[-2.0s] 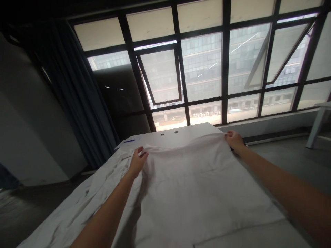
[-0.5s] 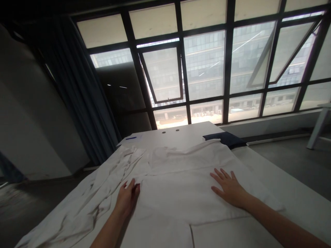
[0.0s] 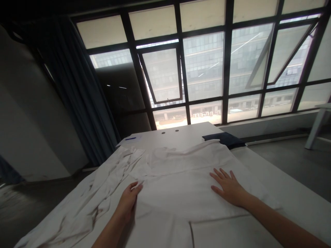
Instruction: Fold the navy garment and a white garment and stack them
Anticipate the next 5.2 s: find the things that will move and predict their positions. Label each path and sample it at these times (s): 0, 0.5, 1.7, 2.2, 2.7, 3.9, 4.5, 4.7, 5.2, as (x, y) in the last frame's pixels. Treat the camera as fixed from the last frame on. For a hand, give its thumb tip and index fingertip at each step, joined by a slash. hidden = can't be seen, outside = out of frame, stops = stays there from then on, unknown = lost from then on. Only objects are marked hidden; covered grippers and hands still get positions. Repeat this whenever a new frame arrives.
left hand: (143, 184)/(141, 183) (151, 190)/(152, 185) (161, 201)/(161, 185) (161, 214)/(160, 188) unknown

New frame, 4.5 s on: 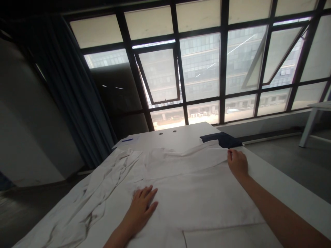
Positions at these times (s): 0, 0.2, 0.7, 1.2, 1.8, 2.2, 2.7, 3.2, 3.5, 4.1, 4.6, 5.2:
left hand: (156, 202)/(157, 189) (156, 202)/(157, 190) (156, 206)/(157, 190) (157, 207)/(157, 190) (158, 207)/(157, 189) (181, 200)/(178, 181) (154, 202)/(151, 185) (153, 204)/(151, 186) (153, 206)/(151, 188) (177, 208)/(175, 187) (168, 200)/(165, 184) (159, 199)/(156, 185)
right hand: (228, 153)/(228, 151) (228, 156)/(228, 152) (231, 159)/(230, 159) (229, 161)/(234, 162) (220, 168)/(222, 163) (187, 195)/(188, 178) (233, 181)/(231, 168) (183, 202)/(183, 186) (209, 204)/(204, 186) (212, 190)/(206, 181) (194, 190)/(192, 177) (162, 205)/(162, 187)

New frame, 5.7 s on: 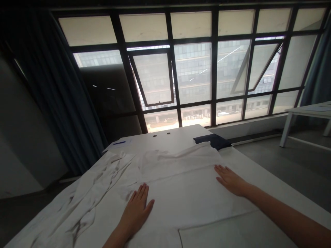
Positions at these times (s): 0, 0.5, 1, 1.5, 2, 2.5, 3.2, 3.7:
white shirt: (178, 192) (178, 192) (178, 192) (178, 192) (178, 192) (178, 192) (181, 214) (180, 208)
left hand: (153, 201)/(148, 187) (152, 201)/(151, 187) (150, 202)/(150, 189) (152, 202)/(156, 191) (181, 195)/(179, 178) (150, 206)/(153, 189) (160, 214)/(163, 207) (165, 185)/(162, 174)
right hand: (217, 179)/(214, 169) (176, 202)/(172, 185) (195, 207)/(190, 188) (231, 187)/(228, 178) (182, 187)/(181, 175) (219, 184)/(219, 171) (218, 202)/(215, 194) (193, 179)/(194, 168)

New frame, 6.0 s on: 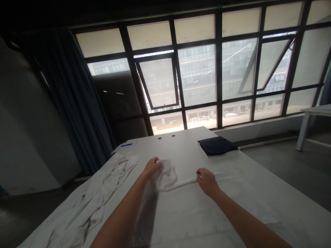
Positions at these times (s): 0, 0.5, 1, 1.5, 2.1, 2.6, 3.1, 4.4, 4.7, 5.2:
left hand: (162, 162)/(160, 159) (154, 171)/(151, 169) unknown
right hand: (199, 176)/(197, 174) (198, 177)/(197, 175) (197, 178)/(197, 171) (206, 174)/(205, 170) (227, 164)/(229, 167) (220, 167)/(220, 165) (196, 187)/(197, 175) (173, 201)/(174, 185) (218, 179)/(218, 170) (227, 212)/(224, 194)

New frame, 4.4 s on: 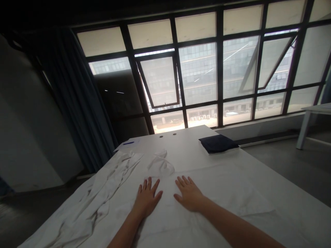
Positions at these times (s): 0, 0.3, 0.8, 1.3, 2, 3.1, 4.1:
white shirt: (186, 209) (186, 209) (187, 208) (187, 198) (187, 192) (186, 191) (181, 184)
left hand: (162, 192)/(158, 180) (160, 191)/(157, 181) (163, 224)/(160, 204) (162, 194)/(159, 182) (160, 181)/(160, 177) (146, 220)/(146, 198) (150, 192)/(148, 180)
right hand: (176, 195)/(177, 181) (219, 175)/(219, 167) (229, 206)/(226, 189) (216, 182)/(216, 172) (210, 171)/(210, 163) (226, 197)/(222, 182) (217, 173)/(214, 167)

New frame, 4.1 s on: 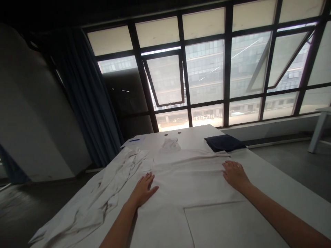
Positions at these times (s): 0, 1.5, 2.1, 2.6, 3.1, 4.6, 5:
left hand: (157, 186)/(155, 175) (159, 209)/(155, 207) (161, 192)/(166, 188) (157, 175)/(159, 168) (164, 182)/(171, 178) (166, 183)/(165, 175) (165, 190)/(164, 181)
right hand: (224, 172)/(221, 166) (157, 225)/(158, 216) (174, 178)/(172, 178) (169, 198)/(161, 179) (180, 169)/(181, 168) (206, 154)/(206, 150) (206, 167)/(209, 159)

